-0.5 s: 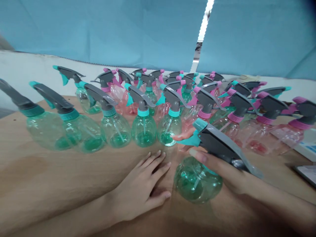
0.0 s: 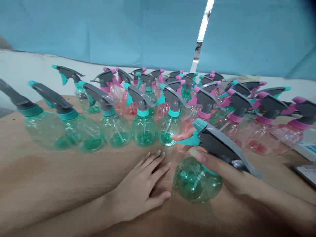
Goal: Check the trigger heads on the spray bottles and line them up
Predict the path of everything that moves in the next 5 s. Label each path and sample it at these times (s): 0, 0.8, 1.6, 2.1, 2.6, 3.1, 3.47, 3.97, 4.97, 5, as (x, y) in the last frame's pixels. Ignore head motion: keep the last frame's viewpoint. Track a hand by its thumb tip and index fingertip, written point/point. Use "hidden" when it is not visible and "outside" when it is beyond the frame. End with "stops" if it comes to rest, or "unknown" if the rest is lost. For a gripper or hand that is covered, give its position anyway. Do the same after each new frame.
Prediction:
right hand: (192, 153)/(180, 160) (189, 152)/(176, 153) (191, 152)/(186, 153) (193, 153)/(179, 155) (191, 154)/(179, 156) (192, 154)/(178, 157) (191, 153)/(179, 159) (196, 149)/(187, 151) (196, 153)/(185, 160) (196, 153)/(185, 160)

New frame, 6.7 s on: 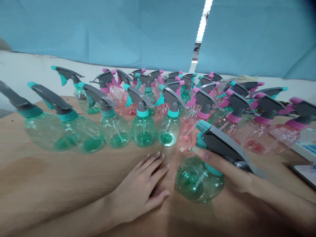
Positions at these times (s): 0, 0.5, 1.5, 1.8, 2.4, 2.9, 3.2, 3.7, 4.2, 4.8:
green spray bottle with grey trigger head: (205, 166) (205, 166) (204, 164) (204, 165) (205, 165) (207, 163) (211, 166) (212, 169) (182, 192) outside
left hand: (167, 193)/(170, 167) (167, 192)/(170, 166) (167, 192)/(170, 166) (167, 192)/(170, 166) (167, 191)/(170, 166) (166, 189)/(171, 166) (168, 186)/(172, 164) (178, 187)/(178, 161) (183, 216)/(174, 168) outside/(56, 202)
right hand: (196, 152)/(185, 152) (192, 151)/(177, 147) (190, 151)/(176, 138) (190, 152)/(175, 141) (191, 154)/(187, 161) (190, 152)/(183, 150) (192, 149)/(196, 153) (193, 152)/(187, 140) (164, 177)/(159, 155) unknown

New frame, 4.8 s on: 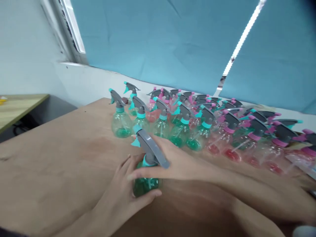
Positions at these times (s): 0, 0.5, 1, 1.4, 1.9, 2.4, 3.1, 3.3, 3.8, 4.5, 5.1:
green spray bottle with grey trigger head: (147, 169) (93, 137) (95, 121) (96, 120) (97, 115) stops
green spray bottle with grey trigger head: (121, 118) (121, 118) (118, 122) (116, 124) (116, 135) (162, 167) (210, 172) (212, 166) (218, 166) (219, 165) (218, 162)
left hand: (158, 189)/(152, 156) (103, 146)/(93, 133) (102, 127)/(91, 116) (104, 126)/(92, 115) (93, 138)/(83, 125) (175, 190)/(164, 155) (231, 206)/(215, 159) (210, 198)/(203, 157) (198, 187)/(192, 159) (195, 184)/(191, 161) (195, 183)/(192, 161)
right hand: (136, 178)/(136, 157) (108, 101)/(111, 93) (113, 100)/(111, 89) (109, 102)/(109, 96) (109, 114)/(105, 106) (165, 162)/(158, 137) (215, 159)/(208, 148) (212, 149)/(209, 146) (220, 144)/(222, 155) (216, 148)/(209, 141) (215, 145)/(207, 140)

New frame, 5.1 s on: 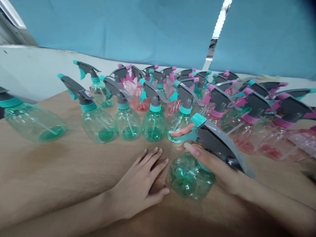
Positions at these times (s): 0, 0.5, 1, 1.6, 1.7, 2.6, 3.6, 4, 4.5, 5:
green spray bottle with grey trigger head: (197, 163) (198, 163) (199, 164) (201, 163) (200, 163) (201, 163) (202, 164) stops
right hand: (183, 147)/(176, 138) (184, 147)/(177, 139) (187, 147)/(184, 148) (188, 149)/(182, 147) (188, 151)/(177, 141) (186, 153)/(181, 139) (188, 148)/(191, 151) (192, 145)/(204, 158) (190, 153)/(185, 143) (190, 155)/(184, 139)

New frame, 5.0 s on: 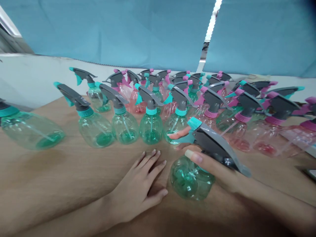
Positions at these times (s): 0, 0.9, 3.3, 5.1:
right hand: (184, 156)/(178, 141) (184, 152)/(176, 141) (192, 152)/(176, 141) (195, 158)/(182, 149)

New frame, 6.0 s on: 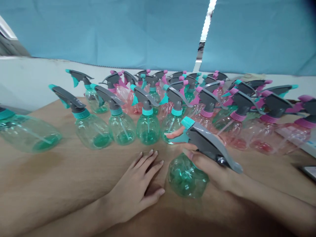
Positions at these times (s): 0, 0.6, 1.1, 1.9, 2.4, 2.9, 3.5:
green spray bottle with grey trigger head: (183, 168) (178, 170) (109, 191) outside (11, 147) (25, 139) outside
green spray bottle with grey trigger head: (89, 123) (89, 123) (89, 123) (89, 123) (89, 131) (89, 134) (88, 162)
left hand: (162, 190)/(163, 164) (162, 189)/(161, 157) (140, 208)/(132, 161) (28, 179)/(26, 160) (46, 147)/(37, 134) (56, 139)/(45, 126) (73, 196)/(66, 161)

